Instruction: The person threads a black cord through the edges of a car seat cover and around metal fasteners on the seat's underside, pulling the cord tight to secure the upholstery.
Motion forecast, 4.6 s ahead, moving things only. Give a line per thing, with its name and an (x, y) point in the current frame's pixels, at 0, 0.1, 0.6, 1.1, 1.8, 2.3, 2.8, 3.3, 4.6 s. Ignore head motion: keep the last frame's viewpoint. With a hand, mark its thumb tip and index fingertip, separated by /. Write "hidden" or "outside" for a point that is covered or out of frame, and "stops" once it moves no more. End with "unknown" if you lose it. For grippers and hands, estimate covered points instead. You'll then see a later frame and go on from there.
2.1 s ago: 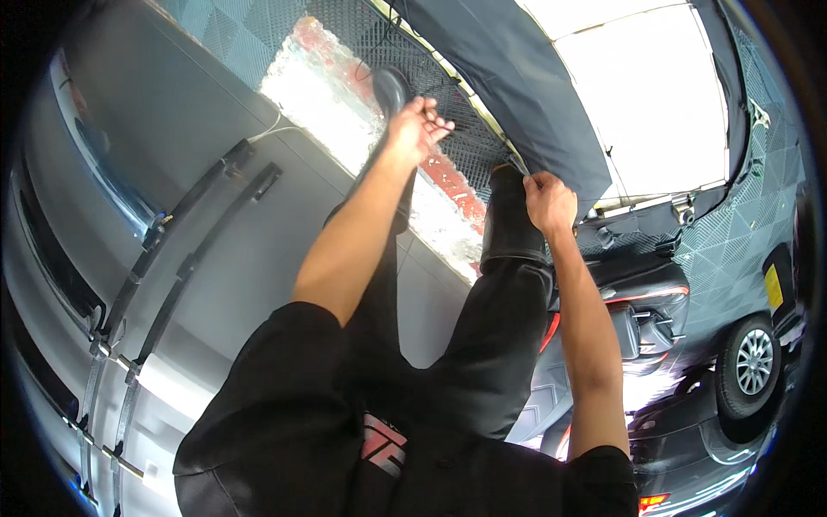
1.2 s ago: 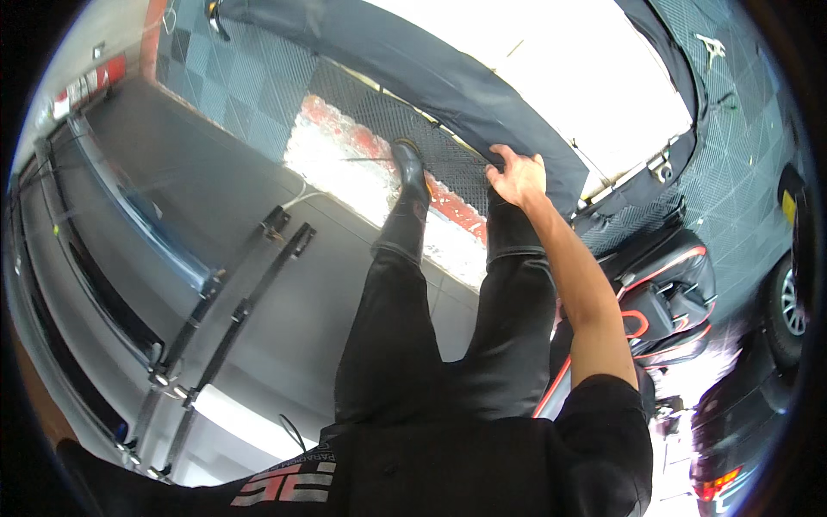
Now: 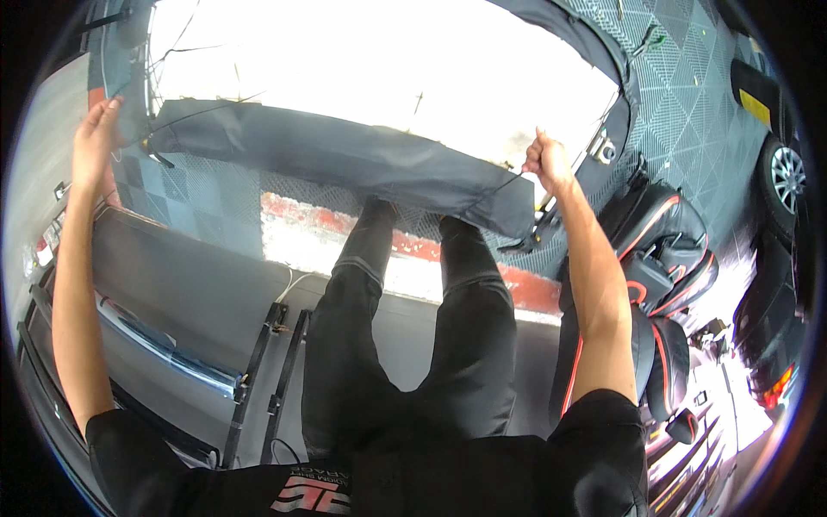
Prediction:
black cord: (504, 185) (514, 181) (556, 181) (552, 161) (557, 97) (555, 90) (551, 85) (557, 33) (423, 41)
left hand: (115, 104)/(125, 103) (105, 113)/(111, 114) unknown
right hand: (539, 126)/(545, 150) (538, 119)/(544, 145) (557, 134)/(551, 150) (560, 124)/(546, 126) (617, 75)/(603, 70) (602, 60)/(588, 58) (581, 46)/(567, 48) (563, 36)/(558, 41) (543, 25)/(549, 34)

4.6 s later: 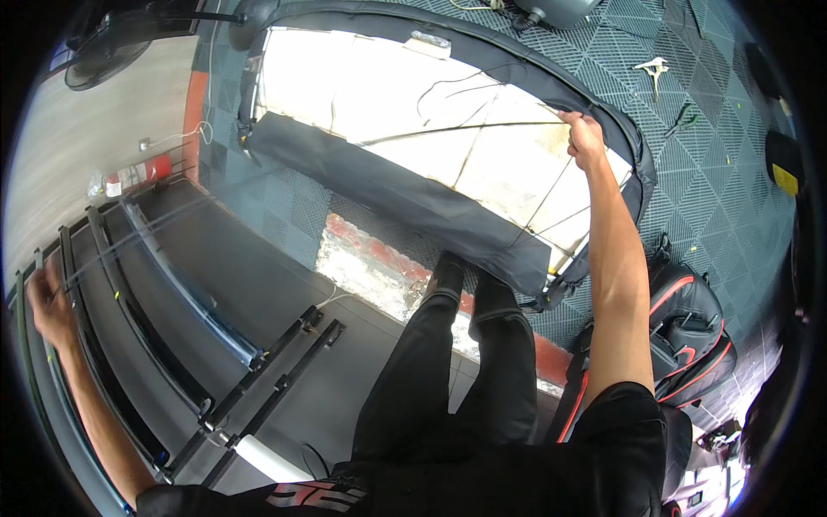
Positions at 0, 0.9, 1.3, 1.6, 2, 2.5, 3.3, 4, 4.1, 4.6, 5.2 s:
black cord: (439, 129) (461, 212) (523, 174) (530, 158) (558, 153) (539, 176) (522, 158) (548, 131) (545, 138) (515, 169) (516, 172)
left hand: (52, 268)/(43, 264) (93, 459)/(85, 460) (259, 389)/(241, 356) (488, 167)/(492, 167) (554, 165)/(538, 149) (515, 212)/(503, 214) (465, 169)/(462, 149) (528, 137)/(521, 140) (520, 150)/(515, 155) (467, 200)/(464, 206) (474, 192)/(472, 197)
right hand: (561, 110)/(567, 118) (558, 125)/(563, 124) (569, 127)/(570, 120) (559, 121)/(558, 113) (567, 128)/(566, 119) (568, 127)/(565, 121) (562, 120)/(564, 110) (561, 158)/(548, 166) (565, 154)/(560, 162) (561, 157)/(571, 152) (500, 250)/(498, 258)

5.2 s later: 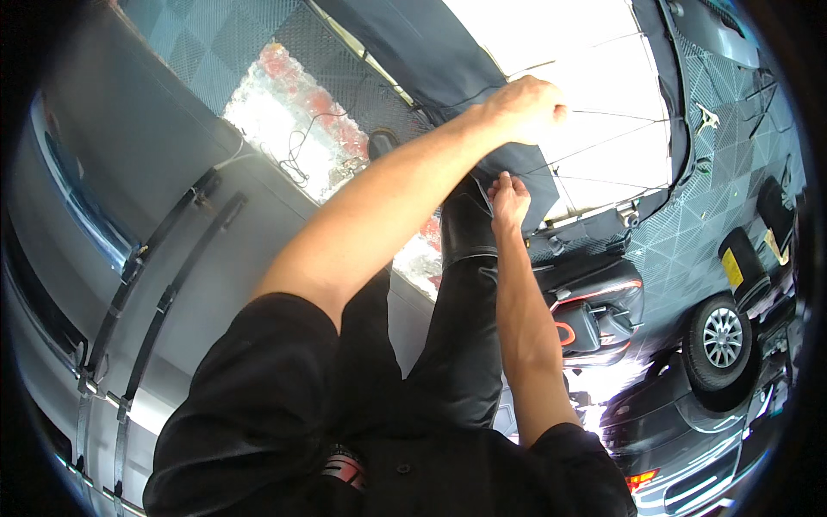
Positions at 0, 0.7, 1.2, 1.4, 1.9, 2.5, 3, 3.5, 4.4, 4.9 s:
black cord: (597, 114) (423, 126) (428, 86) (427, 92) (430, 93) (444, 110) (442, 109) (428, 96) (467, 61) (323, 20)
left hand: (563, 109)/(551, 110) (343, 145)/(336, 151) (406, 131)/(399, 121) (426, 108)/(417, 101) (406, 118)/(414, 116) (417, 115)/(433, 111) (424, 103)/(434, 105) (417, 86)/(421, 90) unknown
right hand: (504, 169)/(496, 176) (472, 126)/(468, 116) (451, 94)/(463, 101) (447, 99)/(458, 104) (447, 101)/(456, 105) (446, 107)/(456, 112) (442, 108)/(449, 112) (433, 95)/(440, 95) (473, 40)/(460, 52) (431, 40)/(430, 51)

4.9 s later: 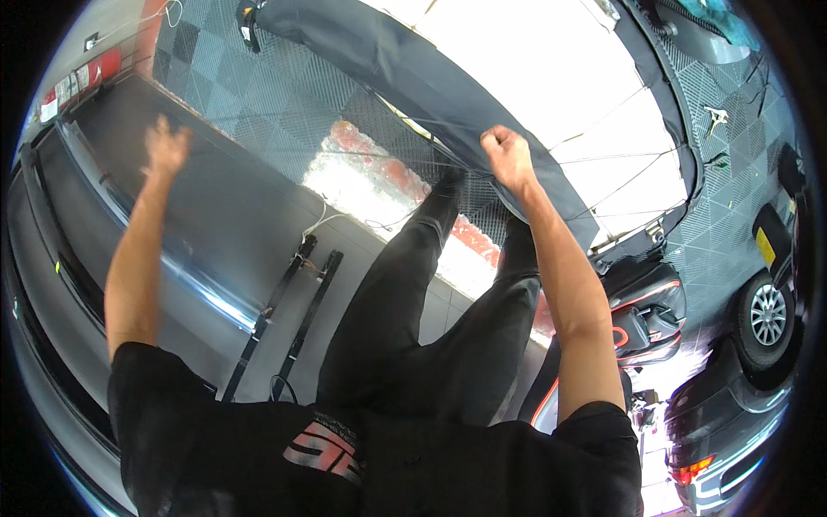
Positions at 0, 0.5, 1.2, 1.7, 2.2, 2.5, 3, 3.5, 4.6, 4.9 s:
black cord: (433, 125) (521, 165) (566, 134) (559, 124) (513, 176) (516, 169) (554, 151) (598, 138) (670, 181) (661, 180)
left hand: (215, 96)/(193, 76) outside (418, 50)/(408, 57) outside (506, 182)/(505, 186) (506, 191)/(497, 193) (497, 181)/(495, 187) (590, 90)/(595, 95) (685, 100)/(683, 99) (683, 95)/(687, 102)
right hand: (513, 141)/(512, 147) (566, 135)/(556, 140) (568, 141)/(559, 146) (566, 137)/(557, 144) (527, 146)/(518, 157) (536, 124)/(529, 137) (581, 91)/(571, 101) (650, 83)/(631, 81) (729, 160)/(719, 151) (723, 158)/(714, 151)

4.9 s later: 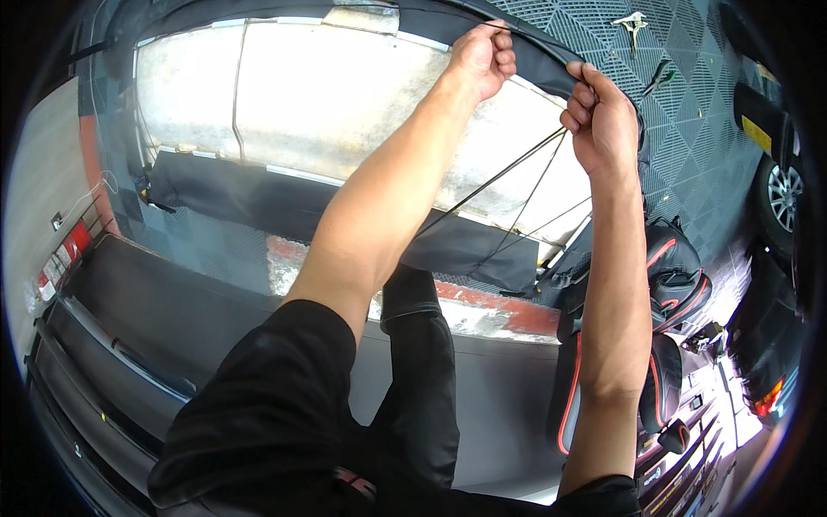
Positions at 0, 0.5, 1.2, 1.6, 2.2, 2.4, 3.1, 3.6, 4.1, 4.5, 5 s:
black cord: (514, 165) (505, 139) (470, 131) (340, 51) (217, 46) (228, 122) (218, 139) (275, 117) (353, 151) (362, 167) (378, 163)
left hand: (498, 30)/(508, 33) (520, 35)/(533, 48) (426, 53)/(417, 54) (261, 56)/(255, 66) (117, 91)/(131, 81) (104, 141)/(130, 130) (85, 216)/(90, 212) (49, 310)/(57, 290) (88, 366)/(94, 358) (98, 367)/(106, 363) (87, 407)/(98, 399)
right hand: (587, 67)/(569, 68) (534, 43)/(526, 53) (509, 23)/(509, 34) (498, 28)/(494, 19) (489, 45)/(500, 18) (487, 49)/(501, 19) (469, 51)/(503, 13) (457, 49)/(499, 12) (466, 58)/(508, 16) (475, 61)/(515, 18) (460, 58)/(497, 20)

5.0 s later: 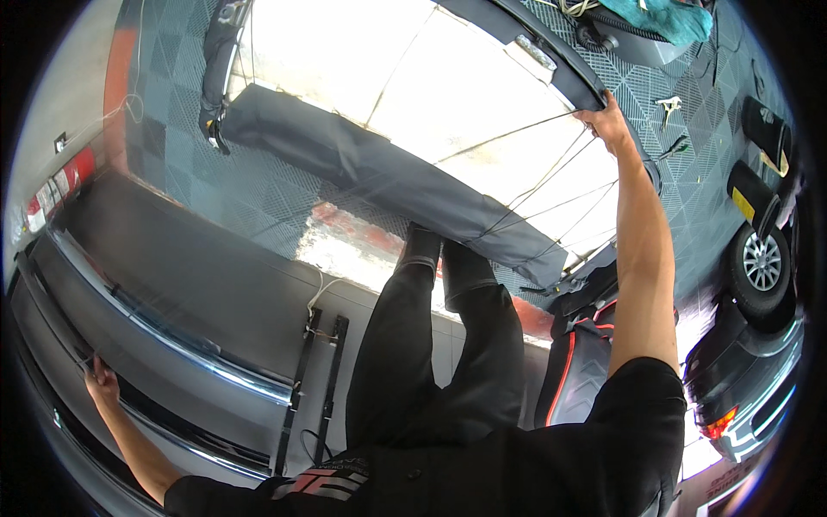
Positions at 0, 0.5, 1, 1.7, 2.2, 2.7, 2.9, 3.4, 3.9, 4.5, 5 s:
black cord: (446, 158) (513, 125) (515, 119) (567, 105) (531, 158) (515, 158) (526, 161) (512, 156) (533, 178) stops
left hand: (81, 363)/(94, 353) (174, 196)/(152, 185) (593, 121)/(588, 107) (523, 85)/(521, 101) (490, 182)/(485, 193) (479, 184)/(475, 189) (483, 186)/(477, 188) (464, 185)/(457, 190) (501, 219)/(498, 214) (508, 223)/(498, 227) (501, 228)/(487, 232)
right hand: (573, 114)/(598, 91) (595, 90)/(589, 103) (624, 112)/(619, 123) (591, 144)/(582, 149) (569, 147)/(557, 146) (570, 129)/(563, 136) (560, 166)/(559, 165) (513, 210)/(512, 203) (587, 183)/(584, 191) (560, 226)/(560, 234) (569, 211)/(565, 220)

